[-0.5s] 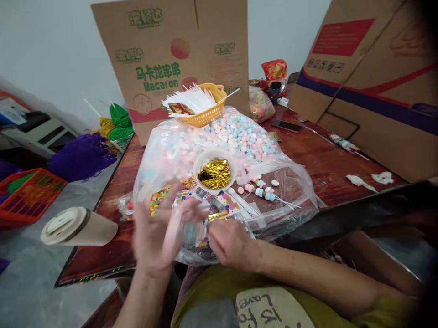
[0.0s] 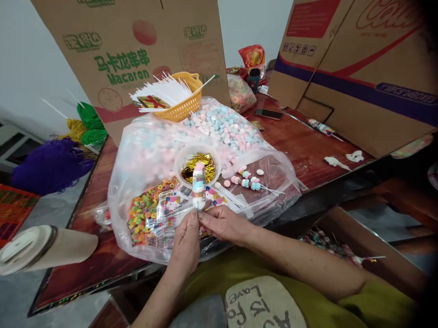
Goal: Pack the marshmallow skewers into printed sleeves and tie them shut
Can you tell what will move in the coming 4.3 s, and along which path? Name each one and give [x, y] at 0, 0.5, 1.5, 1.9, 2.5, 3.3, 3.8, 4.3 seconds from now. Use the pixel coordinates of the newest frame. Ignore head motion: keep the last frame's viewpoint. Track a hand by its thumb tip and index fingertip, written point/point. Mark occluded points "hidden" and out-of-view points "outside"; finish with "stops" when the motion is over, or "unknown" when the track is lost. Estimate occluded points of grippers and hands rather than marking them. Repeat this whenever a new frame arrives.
marshmallow skewer in printed sleeve: [198, 187] [340, 221] hidden hidden hidden hidden hidden hidden
pastel marshmallow skewer: [246, 183] [246, 183] [246, 183] [246, 183] [258, 173] [235, 198] [220, 214] [221, 215]
clear printed sleeve: hidden [213, 197] [218, 203] [223, 205] [211, 204] [215, 221] [205, 219] [209, 218]
left hand: [196, 210]/[208, 209] [224, 203]/[218, 205] [224, 216]/[223, 220] [225, 212]/[223, 219] [204, 209]/[209, 208] [230, 236]/[220, 226] [214, 244]/[219, 213] [215, 227]/[207, 220]
right hand: [195, 214]/[211, 232] [326, 237]/[341, 245] [224, 207]/[229, 210] [235, 195]/[242, 210] [276, 185]/[266, 180] unknown

